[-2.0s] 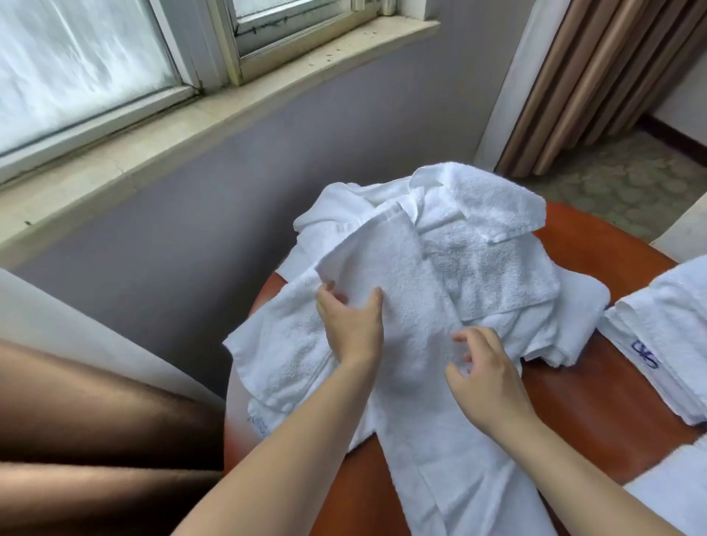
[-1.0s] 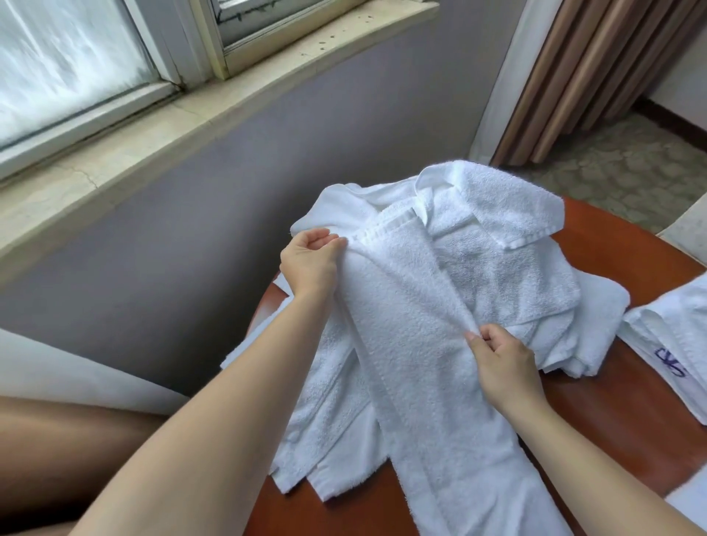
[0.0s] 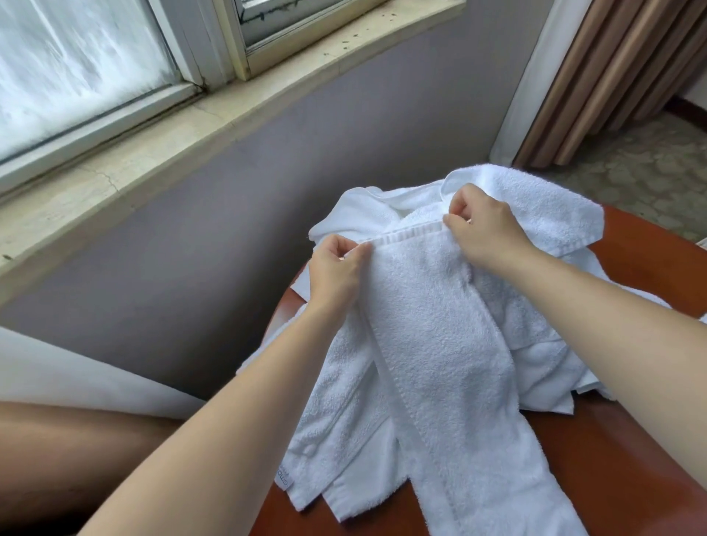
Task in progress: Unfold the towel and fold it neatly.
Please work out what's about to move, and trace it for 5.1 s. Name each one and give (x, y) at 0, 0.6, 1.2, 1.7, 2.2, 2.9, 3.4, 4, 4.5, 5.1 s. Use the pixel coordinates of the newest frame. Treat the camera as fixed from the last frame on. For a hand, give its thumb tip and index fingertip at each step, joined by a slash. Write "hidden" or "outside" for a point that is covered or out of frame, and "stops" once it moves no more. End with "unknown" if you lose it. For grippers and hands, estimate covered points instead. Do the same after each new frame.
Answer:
white hand towel: (453, 392) (469, 408) outside outside outside outside outside outside outside outside
left hand: (367, 241)/(357, 254) (377, 217)/(368, 211) (536, 532)/outside outside outside outside outside outside (459, 500)/(444, 430) (466, 487)/(463, 458)
right hand: (442, 216)/(449, 214) (461, 176)/(472, 182) (642, 507)/(684, 527) outside outside outside outside outside (523, 494)/(495, 418) (570, 464)/(561, 439)

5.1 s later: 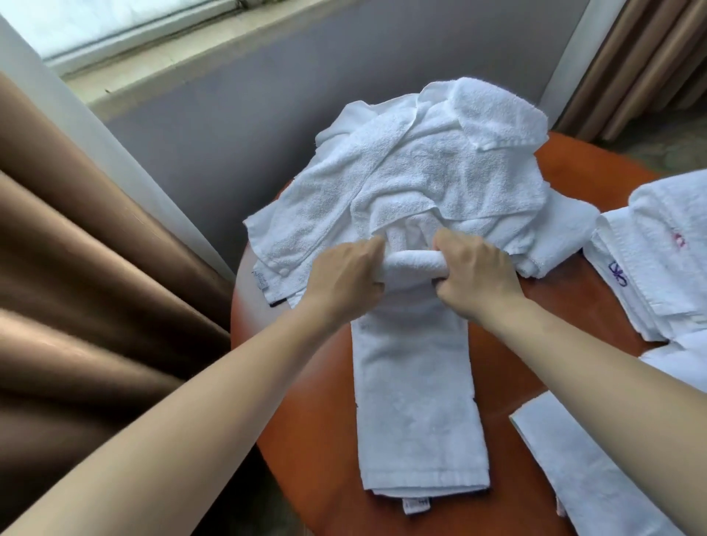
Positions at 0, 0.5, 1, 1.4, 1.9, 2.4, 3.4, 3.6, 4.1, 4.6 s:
white hand towel: (416, 370) (434, 457) (437, 462) (436, 463) (419, 367) (486, 311) (558, 299) (611, 332) stops
white towel with frayed edge: (420, 177) (420, 177) (420, 177) (420, 177) (420, 177) (420, 177) (420, 177) (420, 177) (432, 163) (422, 240)
left hand: (369, 270)/(371, 253) (382, 457)/(390, 435) outside/(427, 465) (414, 502)/(409, 511) (433, 431)/(421, 423) (526, 398)/(510, 369) (483, 210)/(476, 186) (437, 208)/(444, 164) (421, 196)/(423, 204) (413, 311)/(421, 301)
right hand: (448, 271)/(442, 249) (485, 457)/(470, 426) (477, 471)/(456, 417) (458, 526)/(457, 490) (481, 433)/(469, 395) (563, 336)/(551, 320) (529, 250)/(534, 242) (486, 210)/(493, 194) (506, 188)/(512, 184) (508, 291)/(501, 267)

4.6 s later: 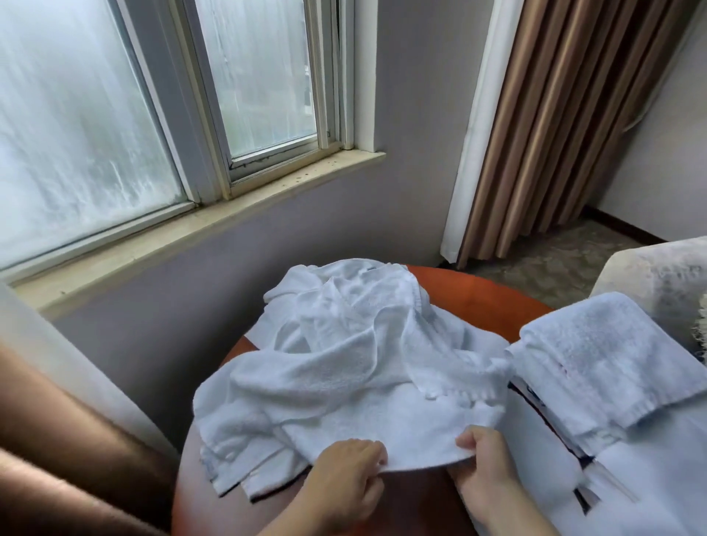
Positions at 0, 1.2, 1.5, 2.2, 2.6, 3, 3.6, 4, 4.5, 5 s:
white towel with frayed edge: (370, 398) outside outside outside outside outside outside outside outside outside
left hand: (373, 478)/(378, 462) outside/(415, 506) outside/(404, 524) (374, 504)/(400, 524) outside/(450, 533) outside outside outside outside outside
right hand: (452, 443)/(441, 414) outside outside outside/(557, 513) outside/(493, 524) outside outside outside outside outside

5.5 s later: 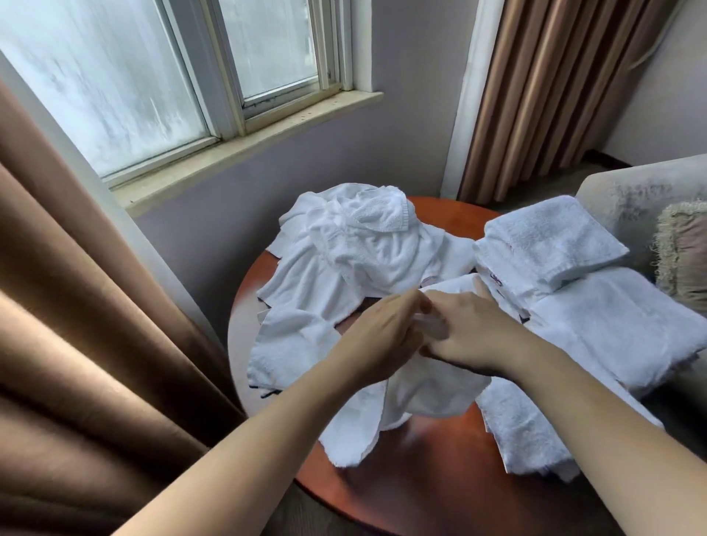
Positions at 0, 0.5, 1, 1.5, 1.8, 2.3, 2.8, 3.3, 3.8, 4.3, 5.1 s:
white towel with frayed edge: (392, 387) (415, 360) (427, 366) (434, 368) (443, 364) (425, 392) (428, 391) (452, 372) (439, 383) (451, 376) (439, 399)
left hand: (411, 321)/(419, 310) (394, 367)/(391, 355) (389, 352)/(408, 321) (407, 350)/(395, 340) (360, 357)/(361, 357) (389, 355)/(390, 344) (372, 358)/(363, 345) (335, 347)/(338, 343) (336, 329)/(367, 320) (329, 355)/(313, 352) (336, 354)/(333, 365)
right hand: (417, 338)/(414, 317) (423, 298)/(434, 309) (454, 316)/(456, 322) (458, 317)/(468, 328) (498, 306)/(504, 316) (452, 377)/(432, 313) (429, 332)/(444, 336) (495, 313)/(480, 316) (475, 319)/(478, 318) (495, 313)/(502, 312) (479, 357)/(481, 330)

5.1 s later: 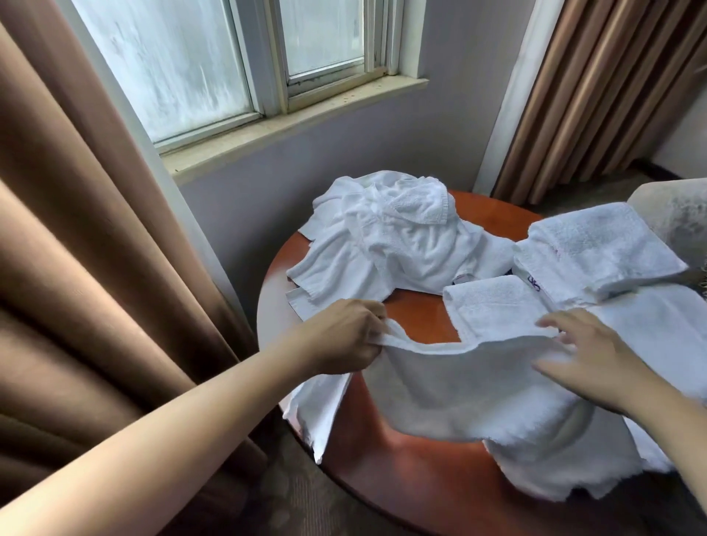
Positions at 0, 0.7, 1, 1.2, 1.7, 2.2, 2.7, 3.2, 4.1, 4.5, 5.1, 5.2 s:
white towel with frayed edge: (481, 398) (452, 407) (464, 397) (473, 392) (476, 379) (450, 366) (417, 368) (405, 388) (379, 360) (382, 382) (379, 327) (376, 319)
left hand: (376, 340)/(371, 351) (363, 342)/(383, 343) (358, 339)/(344, 347) (343, 334)/(342, 330) (331, 308)/(331, 309) (328, 305)/(316, 283) (268, 275)/(278, 265) (401, 321)/(391, 301) (324, 334)/(312, 298) (385, 329)/(371, 327) (358, 299)/(341, 279) (349, 293)/(332, 268)
right hand: (524, 360)/(528, 333) (452, 324)/(473, 329) (480, 310)/(496, 315) (491, 311)/(507, 317) (492, 329)/(518, 330) (460, 312)/(492, 319) (443, 338)/(456, 337) (390, 318)/(396, 315) (442, 343)/(439, 340) (411, 350)/(427, 342) (456, 311)/(467, 298) (473, 293)/(480, 288)

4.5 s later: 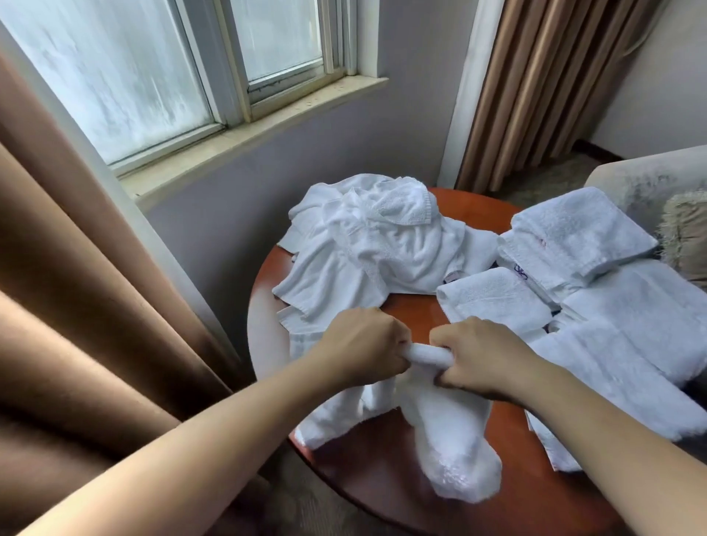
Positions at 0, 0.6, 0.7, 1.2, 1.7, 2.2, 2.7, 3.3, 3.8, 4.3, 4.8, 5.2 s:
white towel with frayed edge: (409, 403) (395, 345) (390, 336) (418, 345) (414, 353) (383, 356) (353, 377) (381, 407) (378, 423) (383, 414) (390, 412) (389, 408)
left hand: (402, 347)/(387, 347) (367, 317)/(345, 298) (356, 312)/(334, 287) (395, 267)/(395, 255) (401, 275)/(405, 264) (384, 261)/(378, 234) (342, 291)/(358, 238) (315, 303)/(323, 292) (363, 394)/(370, 381) (370, 411)/(373, 390) (318, 359)/(308, 337) (316, 345)/(308, 355)
right hand: (432, 364)/(450, 355) (474, 319)/(483, 305) (487, 298)/(493, 292) (435, 276)/(429, 277) (410, 256)/(420, 264) (395, 310)/(400, 278) (407, 385)/(414, 374) (433, 353)/(428, 354) (426, 423)/(419, 414) (486, 373)/(472, 368) (464, 359)/(473, 364) (459, 370)/(467, 371)

